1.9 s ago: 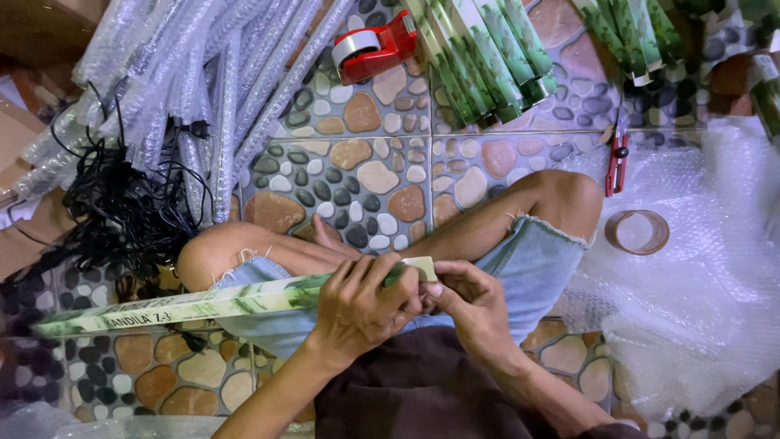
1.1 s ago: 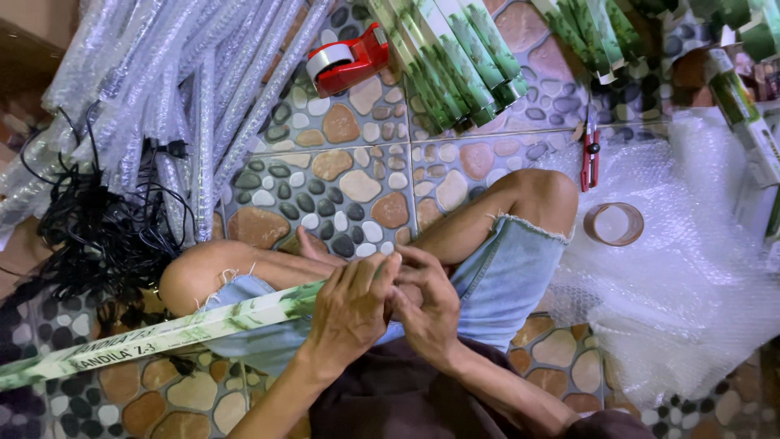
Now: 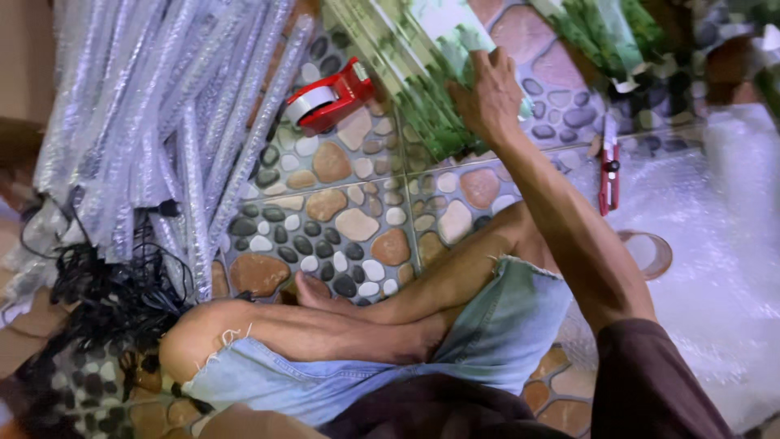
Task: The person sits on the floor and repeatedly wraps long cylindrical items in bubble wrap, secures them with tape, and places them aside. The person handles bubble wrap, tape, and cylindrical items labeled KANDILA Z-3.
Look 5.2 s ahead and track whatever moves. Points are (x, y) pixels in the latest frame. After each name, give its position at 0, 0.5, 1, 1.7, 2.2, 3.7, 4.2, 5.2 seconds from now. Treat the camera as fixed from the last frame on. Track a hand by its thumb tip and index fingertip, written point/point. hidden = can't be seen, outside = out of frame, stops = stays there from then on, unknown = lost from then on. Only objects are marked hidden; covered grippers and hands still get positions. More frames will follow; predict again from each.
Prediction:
long green and white Kandila box: (448, 43) (443, 71) stops
long green and white Kandila box: (603, 37) (576, 1) (601, 55) (276, 244) hidden outside outside outside
bubble-wrapped tube lamp with cord: hidden hidden (180, 200) hidden hidden (288, 239) (412, 196) (362, 231)
right hand: (451, 89)/(474, 71) (570, 52)/(633, 12) (621, 204)/(641, 182) (504, 315)/(509, 275) (304, 324)/(279, 276) (509, 363)/(511, 338) (617, 364)/(621, 327) (645, 385)/(622, 363)

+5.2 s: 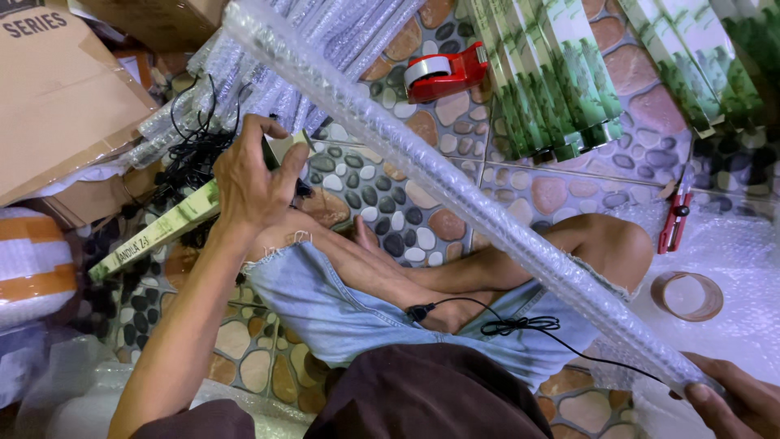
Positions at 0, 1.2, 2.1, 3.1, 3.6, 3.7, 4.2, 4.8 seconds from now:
long green and white Kandila box: (189, 212) (213, 292) (261, 295) (259, 290) (271, 311) (252, 316) (246, 259) (259, 297)
bubble-wrapped tube lamp with cord: (451, 189) (575, 333) (504, 299) (428, 224) (487, 290) (481, 305) (477, 299) (584, 320)
left hand: (306, 160)/(281, 141) (374, 327)/(375, 307) (402, 310)/(392, 281) (352, 271)/(344, 247) (392, 322)/(385, 287) (417, 327)/(415, 285) (380, 305)/(395, 282) (431, 303)/(436, 312)
right hand: (694, 389)/(671, 370) outside (584, 339)/(576, 280) (718, 347)/(669, 346) (569, 333)/(620, 317) (563, 294)/(552, 299) (554, 296)/(537, 299) (500, 313)/(493, 311)

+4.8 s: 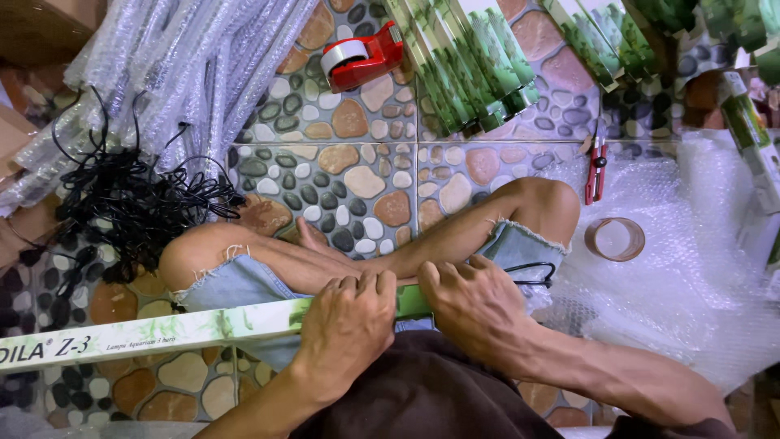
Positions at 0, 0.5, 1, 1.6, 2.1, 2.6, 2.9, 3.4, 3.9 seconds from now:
long green and white Kandila box: (183, 329) (175, 322) (173, 334) (174, 314) (173, 318) (204, 327) stops
bubble-wrapped tube lamp with cord: (524, 283) (429, 299) (428, 300) (418, 294) (422, 303) (427, 313) (426, 313) (424, 323) (419, 338)
left hand: (376, 296)/(382, 305) (352, 305)/(360, 304) (358, 294)/(366, 299) (361, 276)/(359, 295) (369, 288)/(360, 311) (340, 328)/(356, 312) (342, 336)/(354, 315) (340, 338)/(351, 321) (365, 349)/(362, 327)
right hand: (447, 292)/(440, 291) (458, 295)/(443, 281) (440, 296)/(426, 280) (440, 281)/(432, 284) (431, 313)/(425, 312) (429, 353)/(417, 303) (436, 347)/(422, 298) (447, 338)/(436, 327) (448, 348)/(432, 343)

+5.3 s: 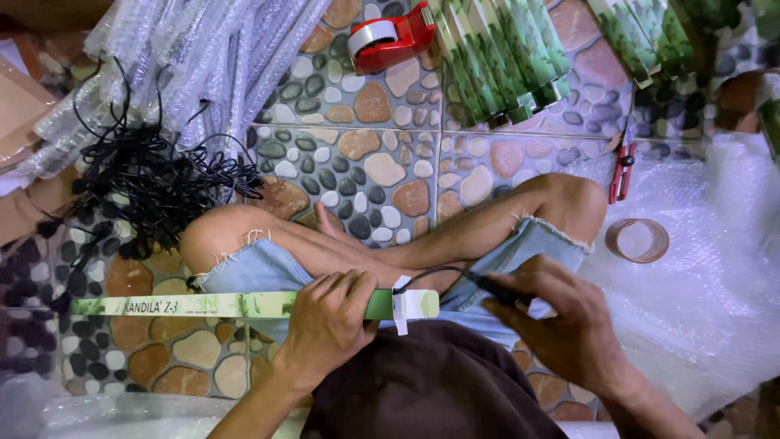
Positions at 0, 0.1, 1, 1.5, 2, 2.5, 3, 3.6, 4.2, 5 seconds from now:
long green and white Kandila box: (244, 305) (245, 305) (249, 314) (239, 312) (237, 303) (236, 317) (258, 325) (438, 11) outside outside
bubble-wrapped tube lamp with cord: (445, 271) (431, 299) hidden hidden hidden hidden hidden hidden hidden hidden
left hand: (398, 310)/(365, 305) (403, 313)/(366, 303) (378, 355)/(383, 332) (371, 360)/(379, 340) (407, 342)/(372, 326) (409, 373)/(384, 341) (448, 385)/(403, 354) (540, 274)/(566, 265) (520, 4)/outside (443, 142)/(412, 119)
right hand: (486, 313)/(489, 285) (451, 344)/(446, 309) (421, 363)/(423, 360) (394, 332)/(392, 339) (402, 397)/(403, 328) (414, 358)/(403, 347) (430, 376)/(415, 344) (498, 170)/(497, 119) outside (628, 34)/(660, 29)

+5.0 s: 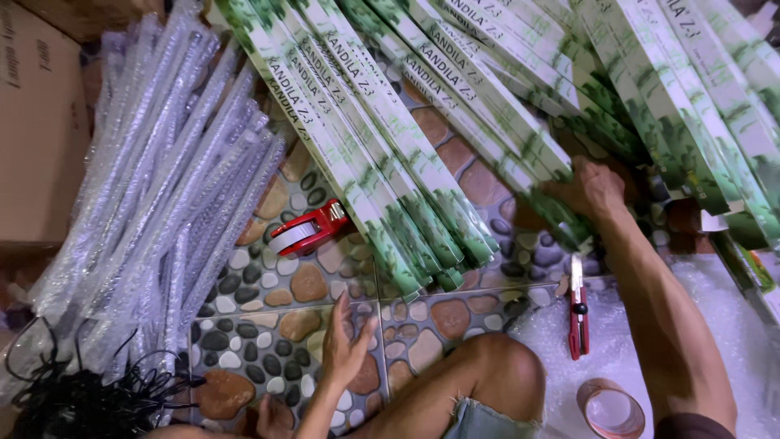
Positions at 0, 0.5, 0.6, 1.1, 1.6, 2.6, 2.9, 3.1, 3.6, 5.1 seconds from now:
long green and white Kandila box: (487, 104) (348, 200) (193, 345) outside outside outside outside outside outside outside
bubble-wrapped tube lamp with cord: hidden hidden hidden hidden (78, 230) outside (323, 352) (318, 368) (346, 355) outside
left hand: (373, 328)/(345, 299) (369, 429)/outside outside outside (102, 295)/(92, 295) outside outside outside outside outside
right hand: (541, 193)/(574, 179) (483, 403)/(505, 386) outside outside outside outside outside outside outside outside

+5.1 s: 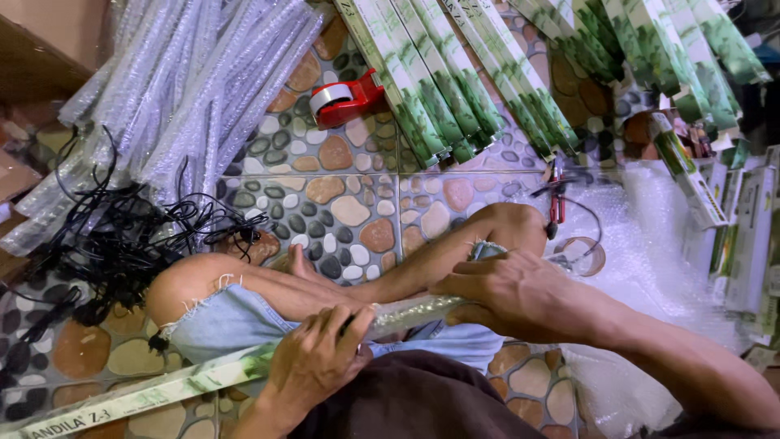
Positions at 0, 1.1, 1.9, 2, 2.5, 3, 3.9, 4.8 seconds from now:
long green and white Kandila box: (183, 383) (162, 354) (102, 385) (110, 388) (132, 388) (122, 428) (167, 362) (154, 381)
bubble-wrapped tube lamp with cord: (420, 312) (373, 269) (297, 245) (294, 249) (382, 299) (360, 327) (462, 285) (380, 317)
left hand: (358, 344)/(372, 316) (305, 315)/(281, 284) (230, 316)/(197, 294) (232, 325)/(201, 298) (292, 355)/(281, 322) (302, 350)/(326, 296) (358, 348)/(345, 319) (337, 347)/(332, 331)
right hand: (450, 323)/(437, 297) (493, 288)/(499, 275) (444, 281)/(472, 297) (492, 274)/(490, 298) (502, 299)/(533, 245) (383, 298)/(390, 300) (392, 302)/(399, 314) (392, 311)/(387, 305)

